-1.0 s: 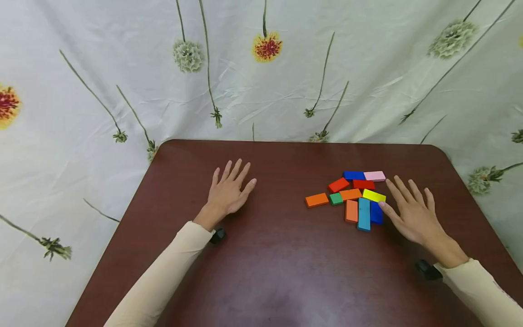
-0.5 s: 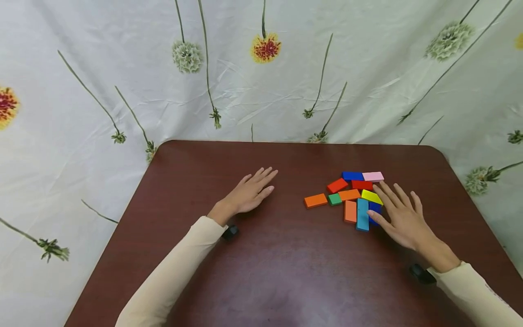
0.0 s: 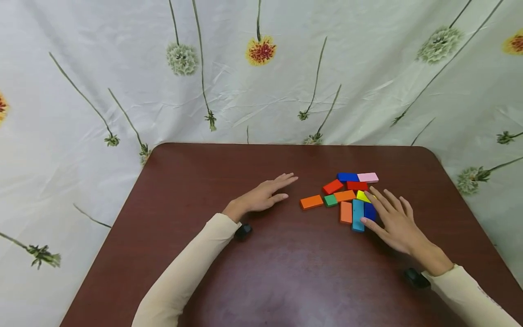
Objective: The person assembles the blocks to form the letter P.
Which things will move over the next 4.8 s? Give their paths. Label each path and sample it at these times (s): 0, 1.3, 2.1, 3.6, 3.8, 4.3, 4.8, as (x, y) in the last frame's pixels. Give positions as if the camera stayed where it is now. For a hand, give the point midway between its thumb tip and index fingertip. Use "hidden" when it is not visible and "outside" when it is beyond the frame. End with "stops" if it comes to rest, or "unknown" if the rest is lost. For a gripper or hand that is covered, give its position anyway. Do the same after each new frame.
orange block: (311, 202) (312, 203) (312, 206) (257, 247) (256, 249) (254, 253) (253, 257)
left hand: (282, 188) (303, 203) (302, 207) (247, 250) (246, 252) (245, 253) (244, 256)
right hand: (351, 205) (342, 215) unknown

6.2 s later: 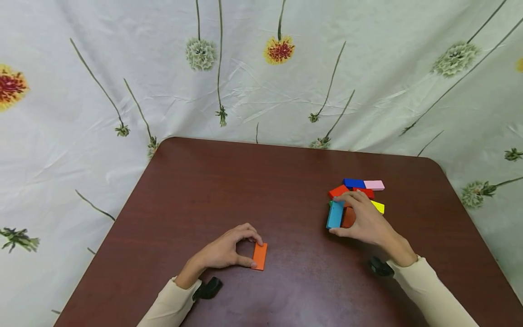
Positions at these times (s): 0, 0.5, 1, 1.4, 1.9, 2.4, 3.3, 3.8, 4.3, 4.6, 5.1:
light blue block: (335, 214) (303, 216) (277, 220) (268, 223) (265, 226) stops
left hand: (251, 255) (250, 253) (248, 252) (246, 254) (246, 254) (246, 254) (248, 251) (251, 248) (254, 241) stops
right hand: (321, 214) (290, 217) (263, 223) (254, 224) (251, 226) (251, 226) (252, 228) (252, 226) (283, 214) (309, 202) (329, 191)

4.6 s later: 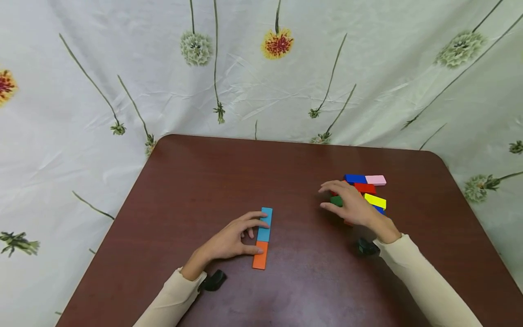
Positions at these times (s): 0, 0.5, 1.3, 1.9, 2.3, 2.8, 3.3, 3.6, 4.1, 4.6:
red block: (339, 188) (339, 188) (339, 187) (332, 183) (317, 185) (297, 190) (285, 194) (277, 194) (266, 197) (267, 198)
right hand: (309, 199) (329, 188) (324, 187) (319, 184) (303, 186) (285, 191) (273, 197) (264, 196) (255, 200) (255, 201)

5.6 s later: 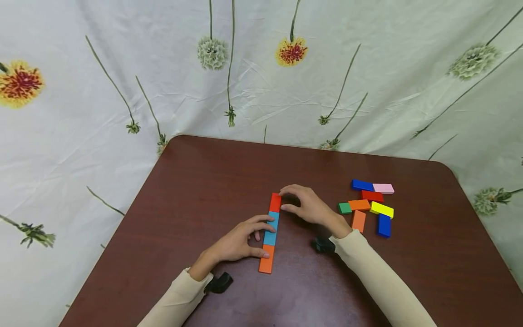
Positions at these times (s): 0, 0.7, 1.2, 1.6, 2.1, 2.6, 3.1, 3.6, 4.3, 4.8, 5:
dark blue block: (363, 185) (363, 185) (363, 185) (362, 185) (357, 184) (354, 183) (352, 182) (338, 177) (298, 179) (281, 185) (280, 184)
right hand: (271, 201) (309, 187) (339, 182) (347, 182) (340, 184) (339, 183) (338, 181) (325, 178) (286, 180) (270, 185) (271, 184)

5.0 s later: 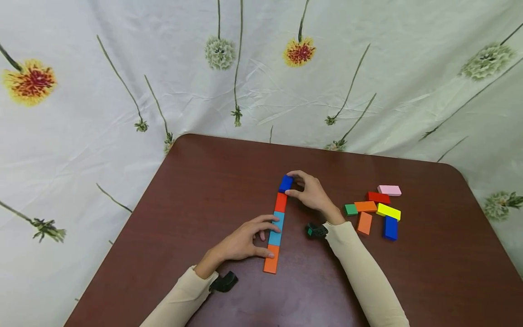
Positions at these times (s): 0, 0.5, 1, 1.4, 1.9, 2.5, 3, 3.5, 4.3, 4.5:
right hand: (276, 184) (274, 186) (274, 186) (274, 185) (273, 185) (301, 169) (358, 166) (379, 178) (375, 183) (376, 183)

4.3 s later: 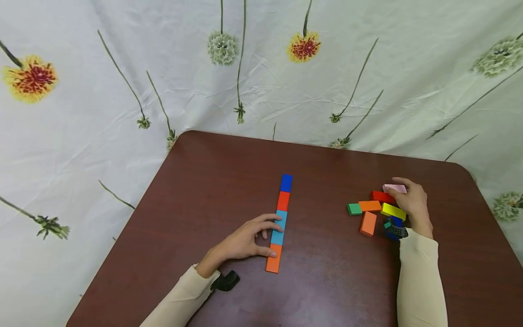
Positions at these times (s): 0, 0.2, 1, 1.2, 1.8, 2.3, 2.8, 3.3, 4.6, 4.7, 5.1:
pink block: (395, 188) (395, 188) (384, 177) (375, 175) (335, 169) (305, 166) (293, 167) (290, 165) stops
right hand: (380, 182) (381, 183) (370, 173) (361, 172) (321, 169) (293, 166) (282, 166) (277, 167) (278, 169) (278, 168) (284, 169)

